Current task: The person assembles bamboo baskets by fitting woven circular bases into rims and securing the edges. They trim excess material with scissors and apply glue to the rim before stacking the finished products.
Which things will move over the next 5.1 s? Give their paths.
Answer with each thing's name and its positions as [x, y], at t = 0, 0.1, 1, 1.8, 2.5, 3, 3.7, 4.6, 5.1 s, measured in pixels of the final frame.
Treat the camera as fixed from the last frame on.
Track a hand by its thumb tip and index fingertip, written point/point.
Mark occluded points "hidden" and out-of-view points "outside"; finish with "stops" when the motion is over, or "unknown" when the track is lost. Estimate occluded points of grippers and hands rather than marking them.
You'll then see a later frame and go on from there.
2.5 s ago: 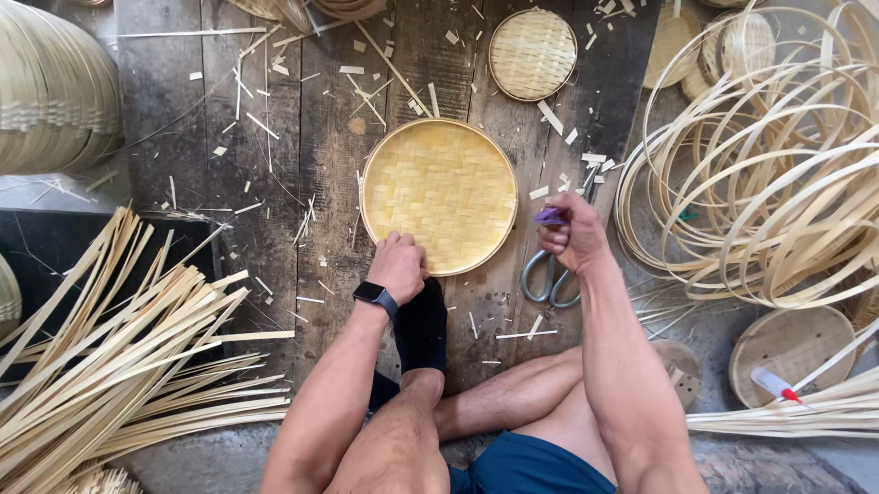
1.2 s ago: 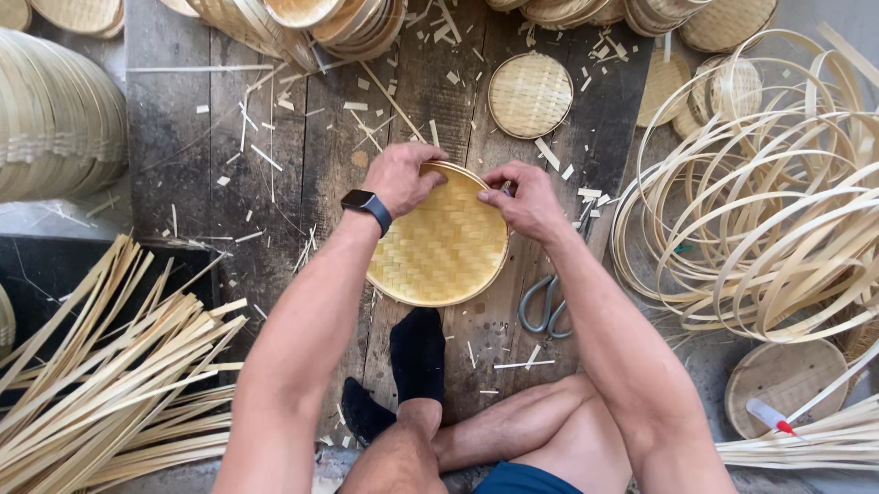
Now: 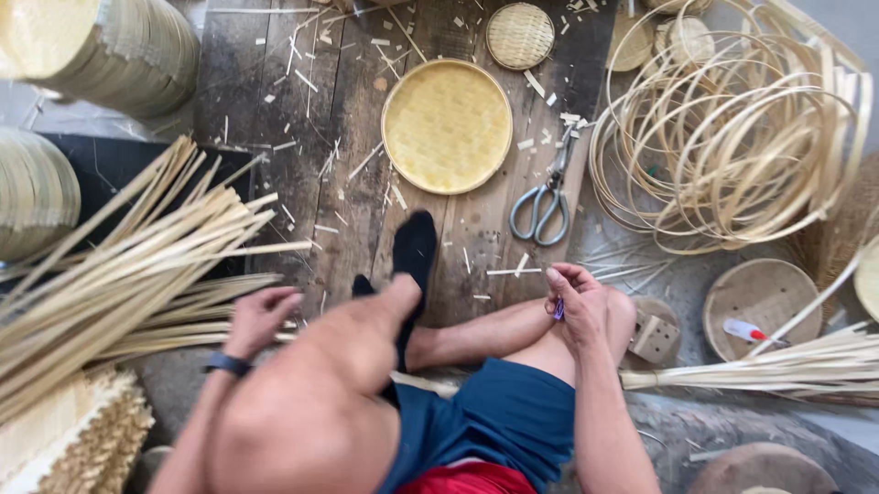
round woven bamboo tray: [446, 126] [446, 126] [473, 119] [470, 153] [474, 173] [476, 189] [471, 202] outside outside
small purple clip: [558, 307] [556, 305] hidden hidden hidden hidden hidden [867, 306] [865, 296]
left hand: [299, 293]/[297, 286] [250, 297]/[250, 292] [464, 199]/[458, 187] [465, 235]/[453, 225] [415, 194]/[405, 182] [411, 198]/[402, 195] [412, 218]/[404, 220] [301, 93]/[296, 86] unknown
right hand: [552, 271]/[554, 267] [550, 274]/[552, 268] [485, 199]/[492, 191] [483, 230]/[498, 220] [528, 210]/[543, 197] [536, 209]/[544, 199] [517, 239]/[530, 239] outside [675, 298]/[669, 297]

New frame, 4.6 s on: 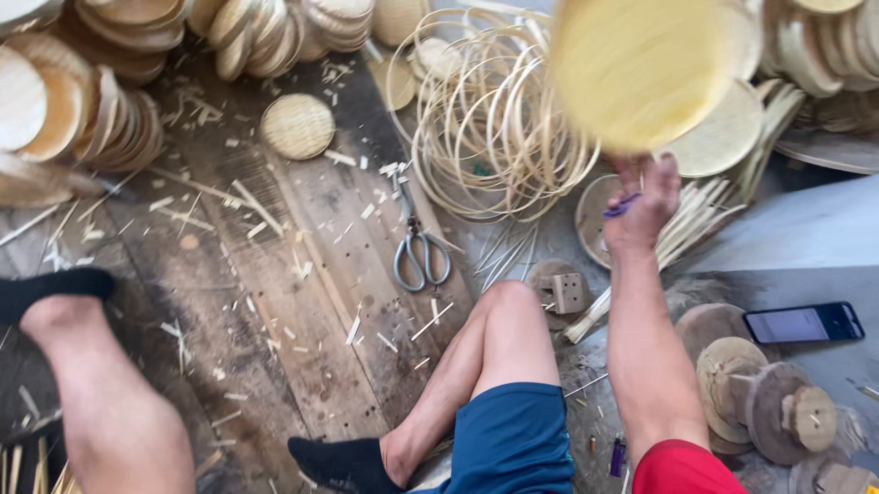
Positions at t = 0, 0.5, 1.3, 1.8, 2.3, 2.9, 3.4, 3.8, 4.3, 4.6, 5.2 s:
round woven bamboo tray: [643, 66] [713, 120] [713, 120] [713, 120] [713, 120] hidden hidden hidden hidden hidden hidden
round woven bamboo tray: hidden hidden [342, 279] [366, 288] [353, 297] [355, 295] [346, 297] [342, 305] [334, 304] [328, 301] [339, 302]
thin bamboo rim hoop: hidden hidden hidden [639, 63] [366, 309] [357, 297] [347, 300] [343, 307] [332, 304] [327, 302] [339, 303]
small purple clip: [619, 207] [623, 191] [626, 175] hidden hidden hidden [399, 253] [308, 228] [263, 230] [278, 238] [278, 238]
right hand: [667, 165]/[662, 156] [518, 273]/[515, 274] [633, 135]/[646, 126] [625, 121]/[637, 120] [410, 256]/[408, 249] [407, 268]/[408, 257] [428, 252]/[420, 243] [349, 246]/[341, 230] [305, 243]/[302, 236] [347, 308]/[340, 289] [389, 347]/[387, 337]

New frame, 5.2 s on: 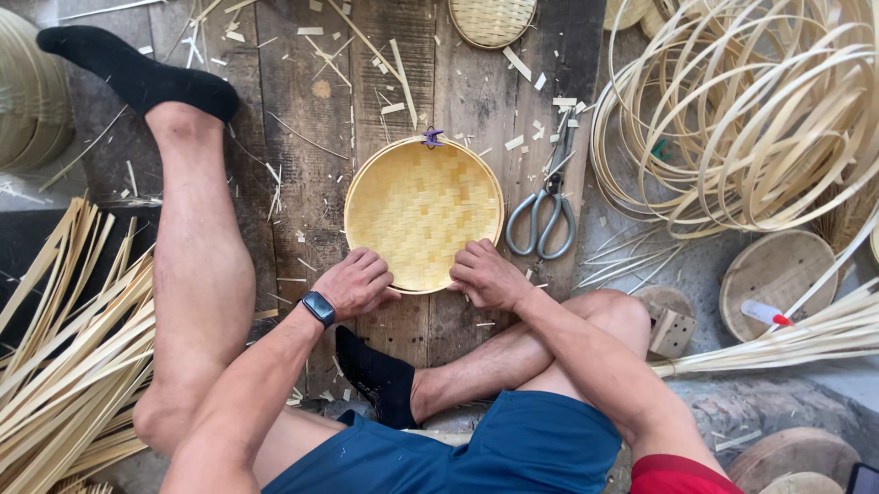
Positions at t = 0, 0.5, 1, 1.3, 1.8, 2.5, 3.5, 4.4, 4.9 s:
round woven bamboo tray: [423, 215] [424, 206] [424, 208] [421, 205] [426, 200] [428, 202] [431, 204] [420, 193] [422, 198]
thin bamboo rim hoop: [423, 217] [424, 208] [423, 209] [420, 207] [425, 201] [427, 204] [429, 201] [418, 190] [419, 196]
left hand: [395, 297]/[385, 281] [396, 287]/[391, 279] [400, 282]/[390, 278] [401, 285]/[390, 274] [406, 280]/[398, 274] [408, 287]/[398, 270] [413, 280]/[390, 265] [415, 273]/[392, 263] [418, 272]/[395, 262]
right hand: [454, 288]/[458, 278] [471, 287]/[452, 280] [452, 280]/[452, 269] [443, 286]/[440, 269] [468, 275]/[464, 269] [442, 278]/[448, 267] [416, 123]/[448, 127] [443, 124]/[463, 130] [481, 153]/[495, 150]

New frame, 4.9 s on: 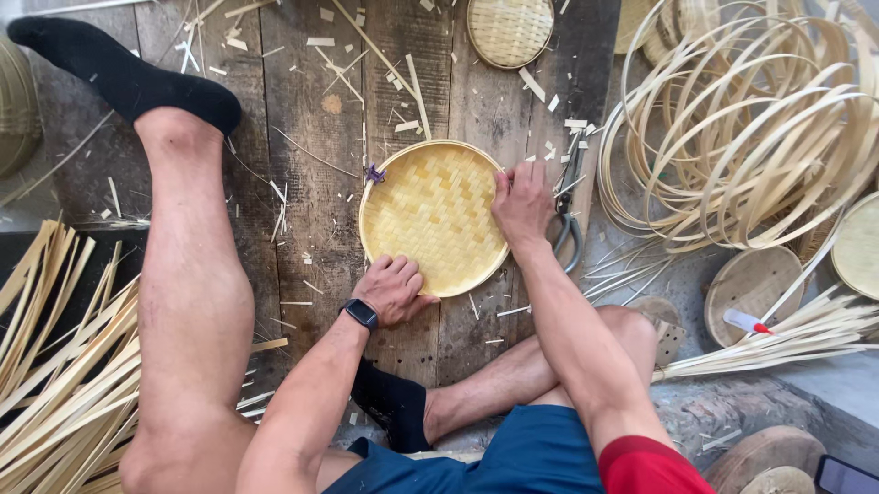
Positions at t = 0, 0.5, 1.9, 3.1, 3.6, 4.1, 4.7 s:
round woven bamboo tray: [435, 220] [437, 220] [436, 199] [437, 199] [434, 195] [439, 212] [443, 201]
thin bamboo rim hoop: [435, 220] [437, 220] [436, 199] [437, 199] [434, 195] [439, 212] [443, 201]
left hand: [436, 298]/[410, 288] [430, 302]/[410, 292] [422, 283]/[417, 276] [425, 281]/[419, 280] [428, 278]/[423, 277] [416, 259]/[409, 252] [393, 253]/[373, 259]
right hand: [499, 176]/[514, 173] [451, 300]/[454, 294] [447, 287]/[442, 278] [453, 280]/[449, 277] [447, 277]/[448, 270] [447, 290]/[460, 274] [419, 282]/[444, 273]

